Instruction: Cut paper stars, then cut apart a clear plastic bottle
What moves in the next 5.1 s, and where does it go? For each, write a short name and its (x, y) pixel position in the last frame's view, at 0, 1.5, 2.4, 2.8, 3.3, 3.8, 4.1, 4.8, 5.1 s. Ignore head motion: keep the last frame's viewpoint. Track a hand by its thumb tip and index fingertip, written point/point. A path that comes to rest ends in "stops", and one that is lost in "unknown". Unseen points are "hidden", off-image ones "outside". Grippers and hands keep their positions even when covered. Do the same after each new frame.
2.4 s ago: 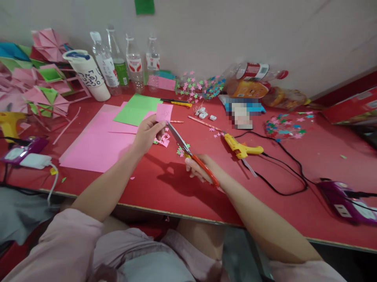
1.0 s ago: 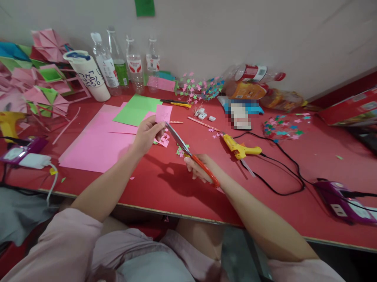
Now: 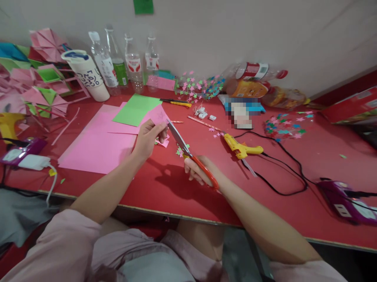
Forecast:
small pink paper piece: (157, 117) (160, 118) (161, 119) (161, 118) (160, 117) (164, 112) (165, 111) (169, 114) (169, 115)
left hand: (165, 123)/(163, 129) (169, 122)/(166, 132) (171, 124)/(168, 136) (171, 124)/(168, 135) (168, 124)/(165, 131) (162, 119)/(159, 128) (164, 121)/(162, 128) (162, 120)/(158, 127) (162, 121)/(157, 128)

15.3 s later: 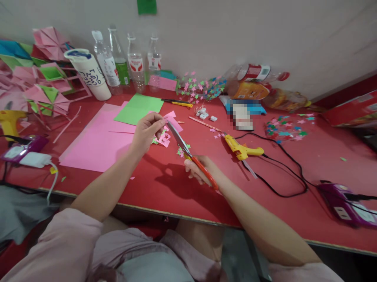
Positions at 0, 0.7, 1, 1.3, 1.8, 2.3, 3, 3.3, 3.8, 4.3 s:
left hand: (165, 121)/(163, 125) (165, 122)/(161, 125) (166, 123)/(162, 127) (165, 123)/(161, 126) (166, 123)/(162, 126) (164, 123)/(162, 124) (169, 123)/(165, 125) stops
right hand: (179, 161)/(187, 170) (179, 160)/(190, 170) (180, 160)/(189, 171) (178, 160)/(190, 171) (178, 160)/(191, 171) (180, 159)/(190, 171) (182, 157)/(188, 172) (180, 157)/(189, 172) (180, 157)/(188, 171) (184, 152)/(190, 165)

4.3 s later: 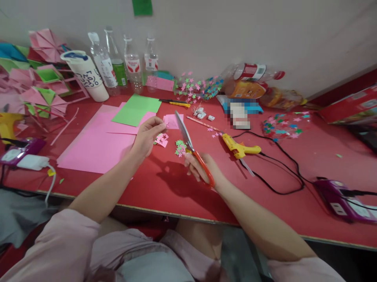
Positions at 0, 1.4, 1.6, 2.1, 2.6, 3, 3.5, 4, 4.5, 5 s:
orange-handled scissors: (193, 150) (205, 144) (204, 144) (194, 146) (189, 151) stops
small pink paper piece: (173, 121) (187, 146) (186, 147) (165, 123) (156, 116) (161, 119) stops
left hand: (167, 126)/(163, 127) (189, 150)/(182, 151) (189, 150)/(183, 151) (168, 125)/(162, 127) (159, 119)/(157, 122) (165, 121)/(162, 124) stops
right hand: (181, 151)/(188, 164) (189, 148)/(196, 156) (187, 148)/(194, 158) (183, 152)/(198, 159) (178, 157)/(196, 163) (177, 158)/(187, 166) stops

